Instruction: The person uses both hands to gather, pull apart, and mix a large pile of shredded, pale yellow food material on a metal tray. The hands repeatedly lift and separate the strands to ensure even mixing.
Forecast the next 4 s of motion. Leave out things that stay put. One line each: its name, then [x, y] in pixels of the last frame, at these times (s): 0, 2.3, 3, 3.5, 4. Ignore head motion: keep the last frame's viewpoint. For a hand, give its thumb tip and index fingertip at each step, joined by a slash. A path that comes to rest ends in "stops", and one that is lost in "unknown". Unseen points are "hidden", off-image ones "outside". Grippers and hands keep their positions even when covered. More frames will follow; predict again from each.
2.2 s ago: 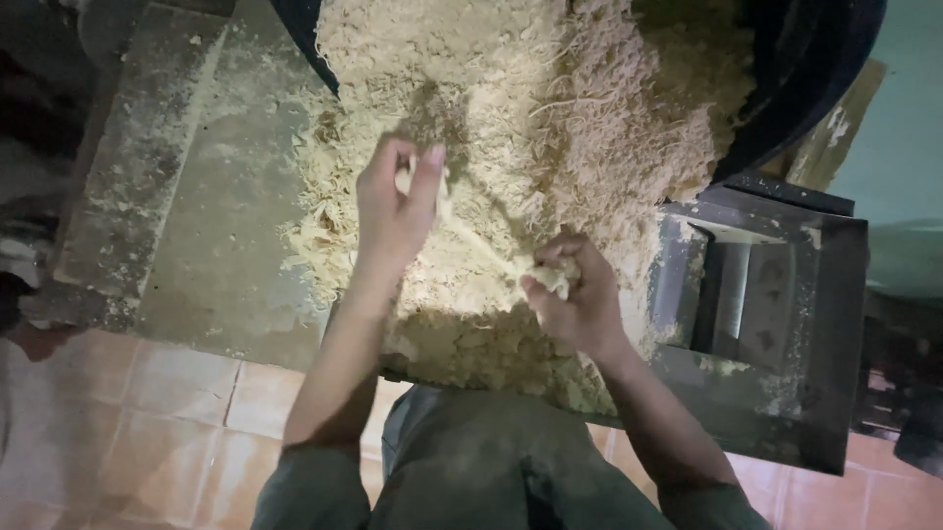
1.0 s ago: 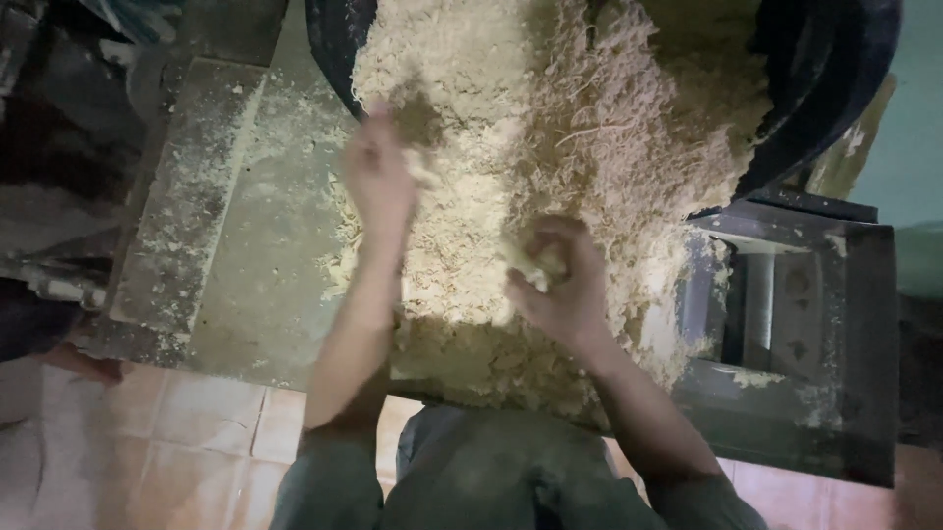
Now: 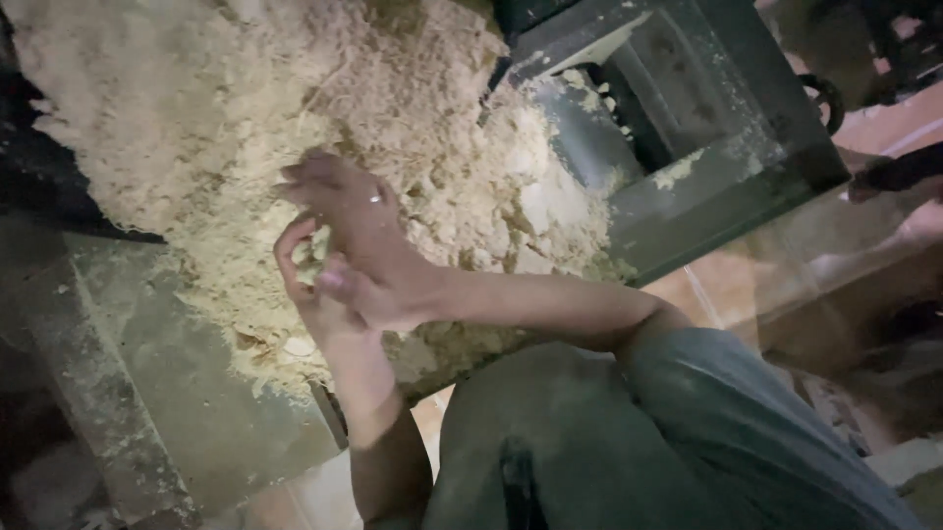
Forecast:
right hand: [321, 281]/[281, 186] [719, 203]/[719, 172] outside [932, 476]/outside [754, 449]/[727, 416]

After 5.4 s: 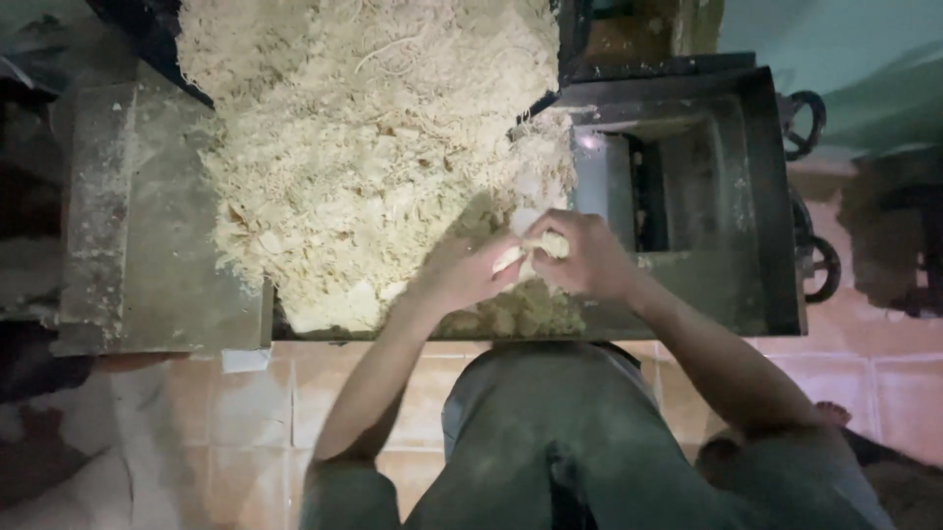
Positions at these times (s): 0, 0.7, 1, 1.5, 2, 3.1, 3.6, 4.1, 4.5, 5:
pale yellow dough lump: [533, 249] [523, 203] [503, 219] [509, 222] [505, 214] [520, 247] [540, 284] [540, 290] [540, 300] [487, 253]
left hand: [526, 253]/[512, 245] [495, 184]/[497, 169] [509, 218]/[492, 171] [499, 201]/[508, 189] [511, 213]/[512, 196] [519, 246]/[529, 258] [542, 287]/[535, 287] [535, 289]/[514, 295] [515, 293]/[505, 296] [455, 235]/[456, 235]
right hand: [529, 248]/[529, 231] [527, 210]/[528, 177] [529, 197]/[498, 179] [521, 202]/[509, 177] [530, 198]/[513, 196] [520, 231]/[511, 221] [537, 267]/[532, 259] [554, 277]/[545, 255] [577, 299]/[562, 263] [574, 210]/[565, 200]

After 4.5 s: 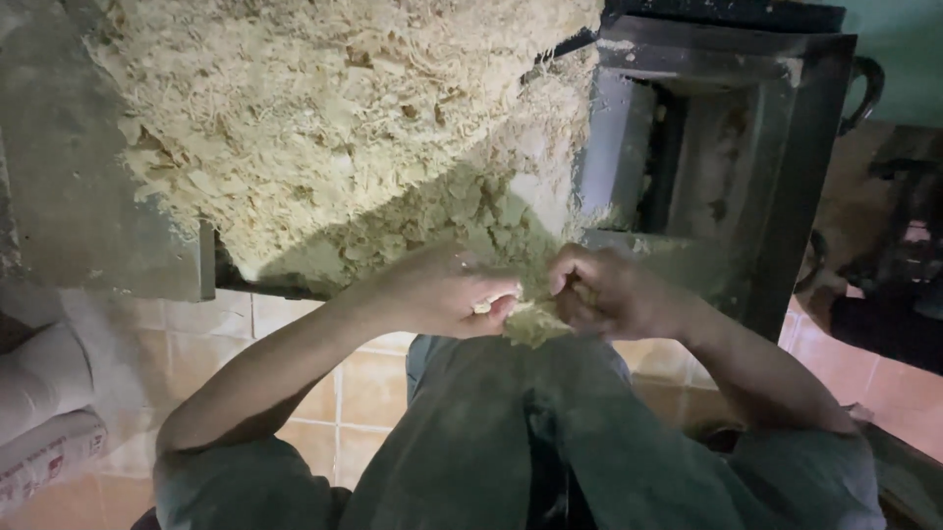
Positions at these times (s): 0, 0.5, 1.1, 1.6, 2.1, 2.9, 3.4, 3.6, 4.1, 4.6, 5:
pale yellow dough lump: [530, 319] [476, 246] [512, 303] [630, 250] [398, 229] [347, 209] [446, 163] [481, 158] [509, 171] [419, 140] [432, 187]
small clump of dough shreds: hidden hidden hidden hidden hidden hidden hidden hidden outside [189, 9] [284, 108]
left hand: [502, 304]/[491, 305] [440, 222]/[440, 217] [507, 323]/[492, 314] [309, 215]/[299, 212] [356, 237]/[382, 175] [343, 201]/[350, 186] [363, 155]/[345, 144] outside outside [197, 11]/outside [268, 131]/[285, 118]
right hand: [572, 327]/[562, 280] [587, 211]/[577, 193] [503, 321]/[511, 292] [638, 262]/[648, 238] [402, 242]/[402, 214] [331, 229]/[353, 185] [428, 139]/[426, 139] [478, 132]/[464, 152] [537, 132]/[524, 174] [417, 114]/[420, 125] [413, 169]/[411, 171]

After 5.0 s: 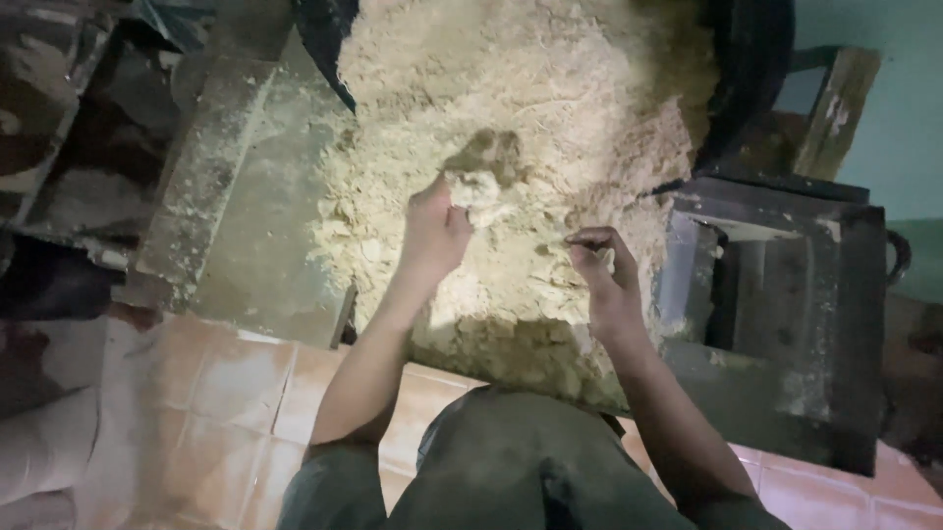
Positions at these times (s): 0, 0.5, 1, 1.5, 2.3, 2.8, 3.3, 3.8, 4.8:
pale yellow dough lump: [588, 258] [636, 319] [653, 323] [655, 314] [667, 313] [655, 294] [674, 304] [669, 340] [674, 331]
small clump of dough shreds: [477, 196] [601, 305] hidden hidden hidden hidden hidden hidden hidden
left hand: [462, 209]/[473, 203] [599, 306]/[601, 275] [640, 332]/[630, 299] [619, 343]/[620, 329] [641, 301]/[639, 280] [660, 321]/[626, 278] [678, 325]/[647, 294] [692, 386]/[667, 374] [660, 373]/[641, 353]
right hand: [579, 242]/[570, 246] [632, 300]/[638, 263] [642, 305]/[644, 291] [658, 285]/[668, 281] [679, 280]/[680, 267] [684, 271]/[675, 260] [667, 280]/[689, 275] [646, 333]/[656, 322] [676, 285]/[694, 285]

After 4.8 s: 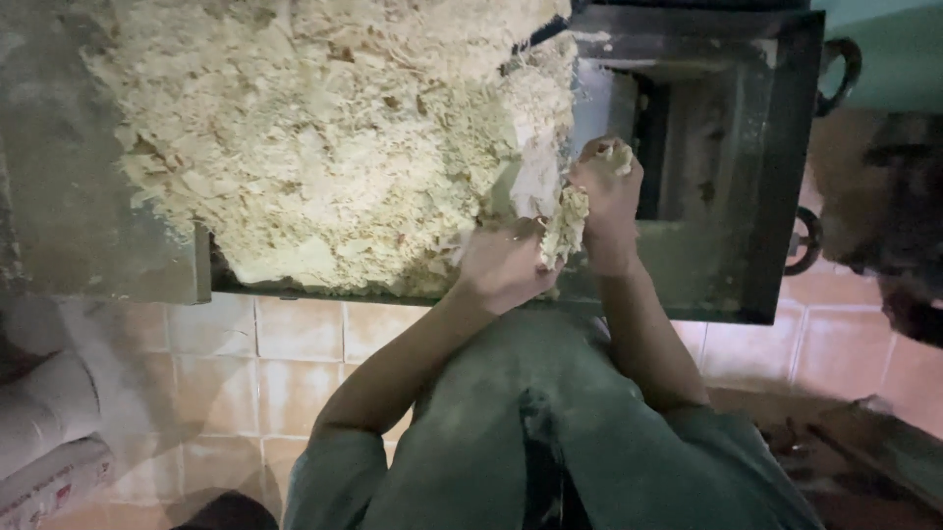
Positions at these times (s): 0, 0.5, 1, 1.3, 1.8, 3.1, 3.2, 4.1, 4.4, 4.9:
pale yellow dough lump: [569, 218] [559, 232] [561, 255] [560, 251] [496, 200] [571, 202] [573, 202] [599, 159] [544, 196] [515, 214]
left hand: [558, 265]/[541, 245] [526, 289]/[521, 257] [514, 306]/[495, 283] [489, 305]/[466, 288] [510, 233]/[486, 262] [579, 244]/[545, 234] [572, 254]/[541, 231] [488, 226]/[468, 228] [514, 235]/[485, 201] [545, 254]/[517, 170]
right hand: [563, 165]/[584, 162] [564, 177]/[580, 175] [574, 206]/[579, 194] [606, 199]/[611, 197] [631, 186]/[637, 184] [562, 163]/[587, 157] [564, 165]/[586, 159] [624, 103]/[623, 99] [583, 182]/[565, 161] [524, 229]/[511, 165]

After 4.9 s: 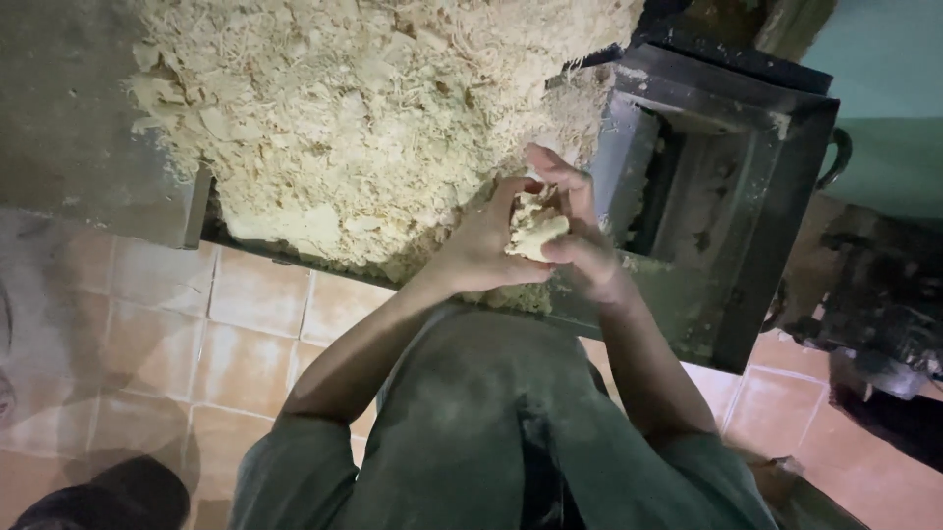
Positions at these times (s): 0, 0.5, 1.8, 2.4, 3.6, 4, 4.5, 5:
pale yellow dough lump: [536, 224] [551, 216] [523, 271] [541, 248] [555, 231] [571, 297] [549, 222] [471, 175]
left hand: [558, 267]/[544, 182] [540, 241]/[526, 173] [534, 305]/[528, 300] [568, 266]/[549, 288] [546, 251]/[547, 239] [558, 359]/[567, 340] [545, 256]/[527, 225] [479, 199]/[453, 154]
right hand: [544, 240]/[546, 176] [533, 200]/[560, 183] [499, 255]/[530, 249] [553, 188]/[587, 180] [532, 229]/[545, 229] [580, 291]/[588, 261] [556, 179]/[598, 167] [463, 174]/[484, 176]

